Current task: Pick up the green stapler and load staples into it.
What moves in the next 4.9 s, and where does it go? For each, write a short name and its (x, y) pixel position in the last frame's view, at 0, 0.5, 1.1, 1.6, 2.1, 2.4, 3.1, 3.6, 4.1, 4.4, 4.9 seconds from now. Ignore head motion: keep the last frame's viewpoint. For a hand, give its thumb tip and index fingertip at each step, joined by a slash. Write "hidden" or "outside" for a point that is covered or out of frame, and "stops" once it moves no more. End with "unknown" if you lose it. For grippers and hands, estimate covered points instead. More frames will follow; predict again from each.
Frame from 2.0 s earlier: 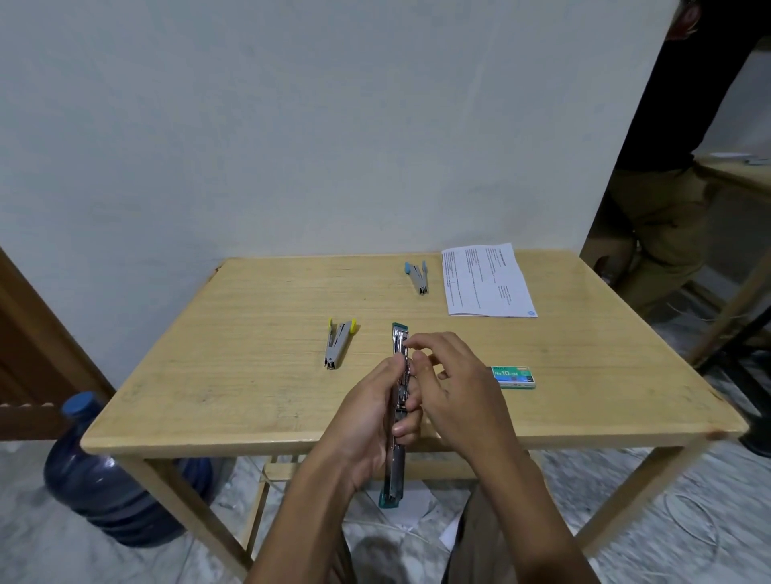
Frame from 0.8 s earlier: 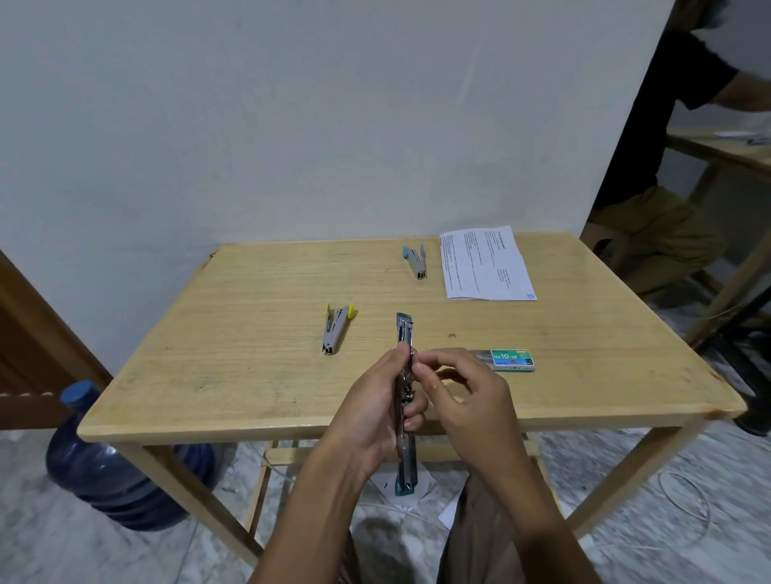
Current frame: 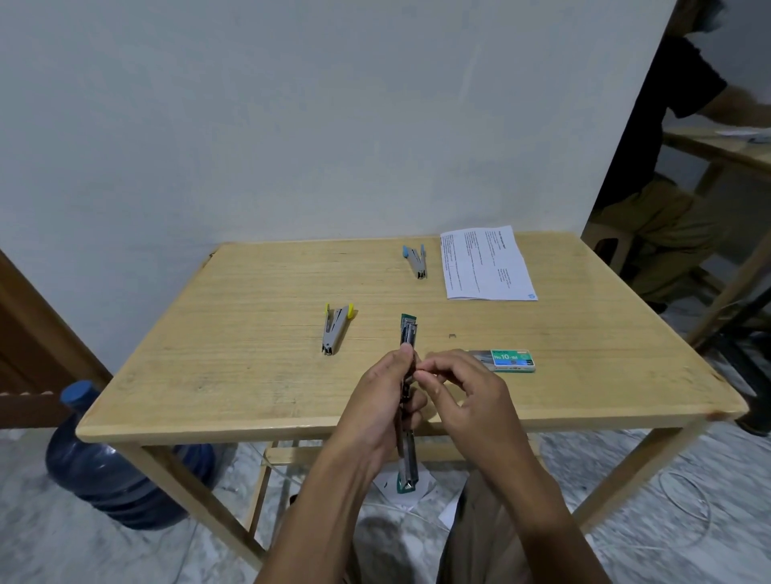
green stapler: (406, 402) (400, 393) (399, 391) (399, 389) (391, 391) (392, 392) (386, 385) (420, 313) (390, 368) stops
left hand: (413, 344)/(425, 367) (407, 340)/(421, 352) (405, 331)/(418, 358) (412, 334)/(432, 341) (395, 333)/(416, 347) (398, 339)/(425, 353) (391, 338)/(411, 346) (409, 315)/(411, 335) (393, 329)/(412, 330) stops
right hand: (420, 375)/(417, 372) (420, 355)/(417, 357) (413, 333)/(406, 304) (398, 340)/(394, 312) (421, 336)/(399, 323) (411, 350)/(389, 328) (457, 319)/(413, 326) (419, 340)/(400, 323) (444, 318)/(423, 313) (433, 320)/(415, 323) (489, 339)/(485, 339)

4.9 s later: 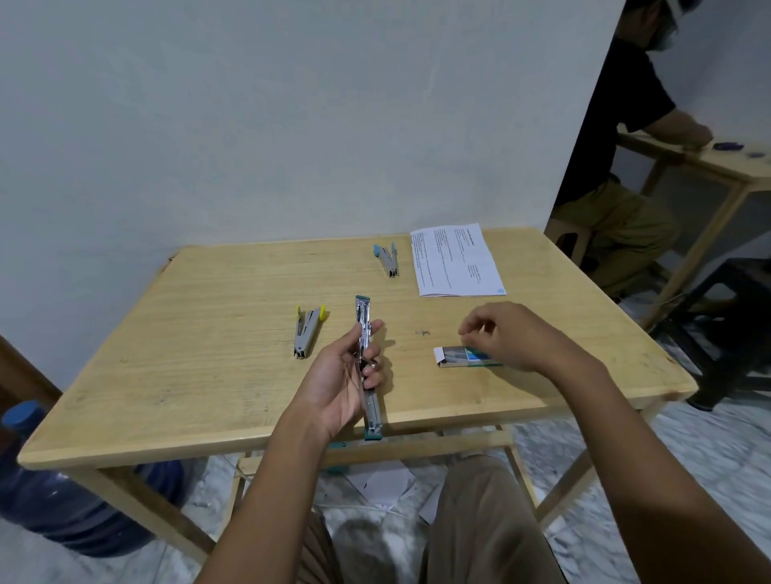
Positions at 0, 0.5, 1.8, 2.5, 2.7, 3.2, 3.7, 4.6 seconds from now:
left hand: (366, 326)/(387, 326) (367, 327)/(387, 327) (374, 334)/(389, 337) (373, 332)/(382, 341) (371, 332)/(380, 341) (373, 333)/(381, 345) (370, 335)/(393, 332) (365, 332)/(378, 339)
right hand: (463, 335)/(458, 335) (447, 353)/(450, 354) (389, 335)/(380, 330) (371, 327)/(361, 320) (366, 331)/(368, 333) (381, 337)/(367, 339) (385, 316)/(375, 306) (367, 331)/(364, 328)

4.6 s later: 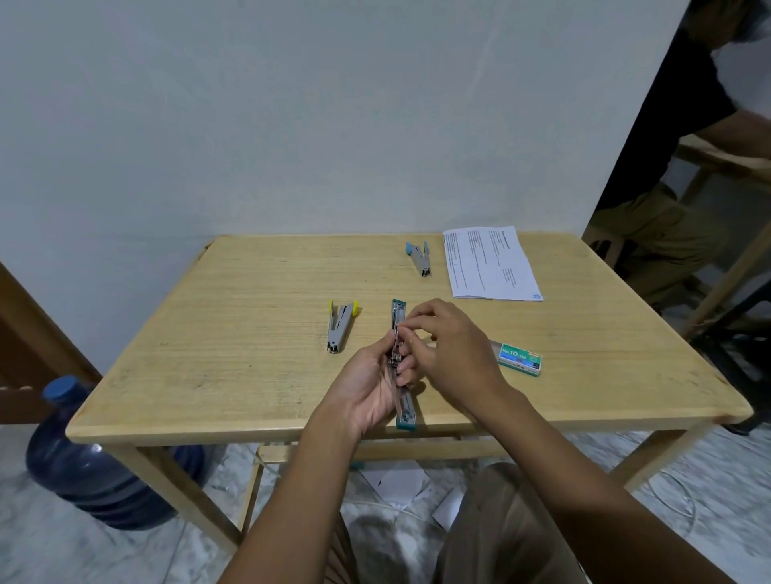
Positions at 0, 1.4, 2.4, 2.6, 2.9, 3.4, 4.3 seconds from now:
green stapler: (399, 365) (400, 367) (401, 369) (400, 369) (400, 370) (400, 369) (420, 336)
left hand: (399, 330)/(413, 339) (400, 333)/(413, 340) (401, 331)/(411, 346) (400, 331)/(412, 341) (400, 332)/(414, 339) (397, 331)/(416, 333) (413, 334)/(437, 334)
right hand: (402, 329)/(399, 326) (405, 341)/(404, 331) (402, 325)/(399, 323) (400, 322)/(401, 324) (404, 321)/(403, 319) (414, 319)/(413, 321) (430, 309)/(425, 280)

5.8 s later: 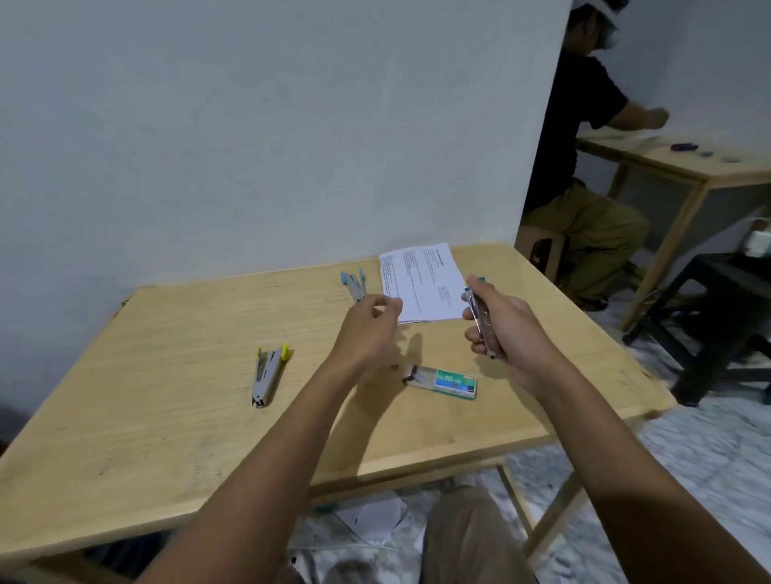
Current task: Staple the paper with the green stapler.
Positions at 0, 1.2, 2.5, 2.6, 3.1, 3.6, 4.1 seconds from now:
green stapler: (482, 320) (522, 271) (475, 326) (470, 328) (455, 344) (414, 382) (415, 386)
printed white paper: (424, 283) (437, 285) (348, 307) (345, 309) (352, 290) (348, 291) (354, 296)
left hand: (396, 296)/(396, 301) (402, 265)/(408, 267) (351, 305)/(362, 290) (348, 306)/(360, 293) (377, 338)/(380, 326) (366, 333)/(373, 340) (365, 341)/(373, 352)
right hand: (467, 274)/(457, 297) (494, 256)/(488, 276) (427, 318)/(426, 324) (421, 322)/(419, 324) (410, 326)/(406, 329) (402, 334)/(392, 372) (405, 337)/(380, 359)

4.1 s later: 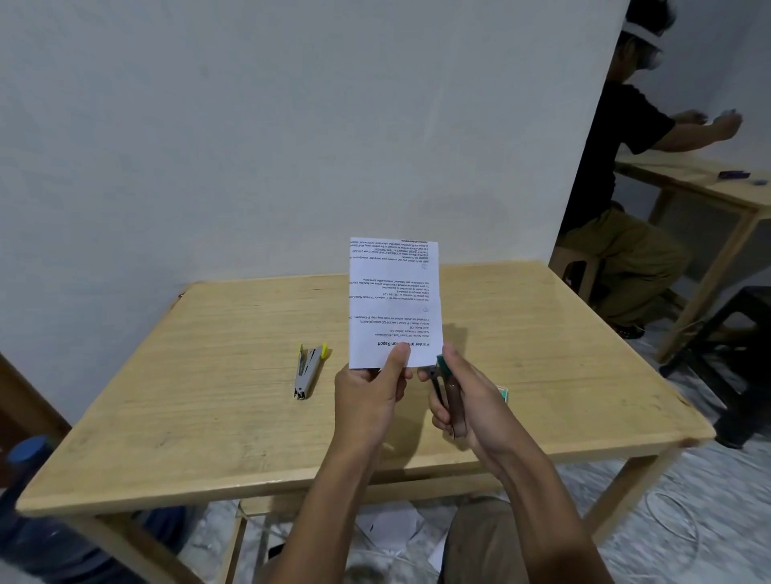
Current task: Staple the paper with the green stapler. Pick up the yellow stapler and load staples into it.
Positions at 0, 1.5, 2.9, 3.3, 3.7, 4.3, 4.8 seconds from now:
green stapler: (449, 390) (436, 403) (475, 353) (522, 319) (551, 288) (517, 326) (385, 328)
printed white paper: (395, 302) (391, 308) (410, 322) (452, 302) (469, 290) stops
left hand: (403, 344)/(410, 355) (404, 357)/(402, 362) (388, 354)/(389, 349) (430, 315)/(421, 298) (459, 302)/(457, 304) (413, 315)/(394, 294) (321, 363)/(313, 348)
right hand: (443, 342)/(416, 362) (435, 344)/(406, 350) (447, 344)/(441, 347) (491, 311)/(493, 331) (514, 290)/(521, 300) (492, 328)/(490, 332) (386, 337)/(399, 343)

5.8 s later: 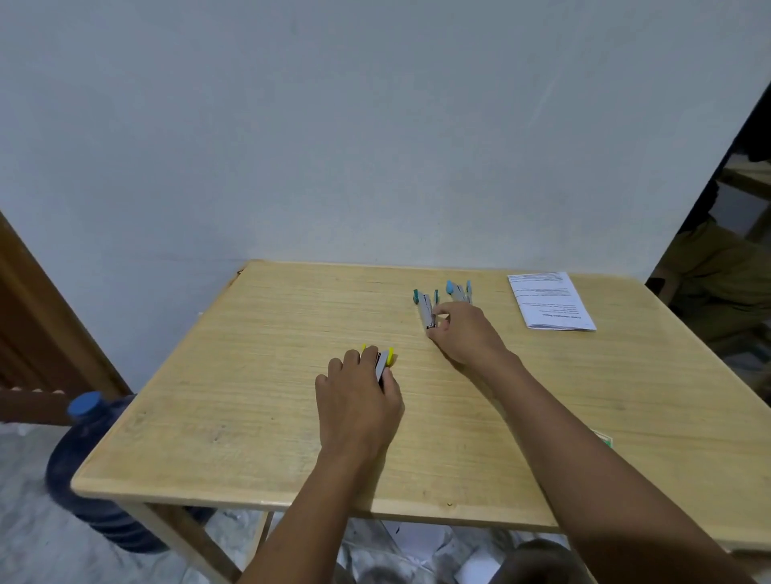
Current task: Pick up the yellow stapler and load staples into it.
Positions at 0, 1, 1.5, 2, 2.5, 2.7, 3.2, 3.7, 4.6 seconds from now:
yellow stapler: (382, 365) (409, 362) (449, 387) (473, 389) (475, 389) (464, 395) (402, 398) (412, 413) (442, 450)
left hand: (384, 366)/(378, 354) (419, 367)/(395, 323) (451, 378)/(458, 360) (475, 391)/(486, 373) (478, 390)/(485, 382) (459, 377)/(469, 378) (359, 334)/(381, 330) (386, 345)/(413, 368) (433, 368)/(464, 402)
right hand: (430, 328)/(433, 311) (422, 337)/(417, 330) (457, 357)/(451, 336) (498, 360)/(483, 339) (497, 365)/(480, 346) (520, 371)/(501, 357) (458, 420)/(445, 416) (459, 403)/(451, 389) (452, 398)/(441, 383)

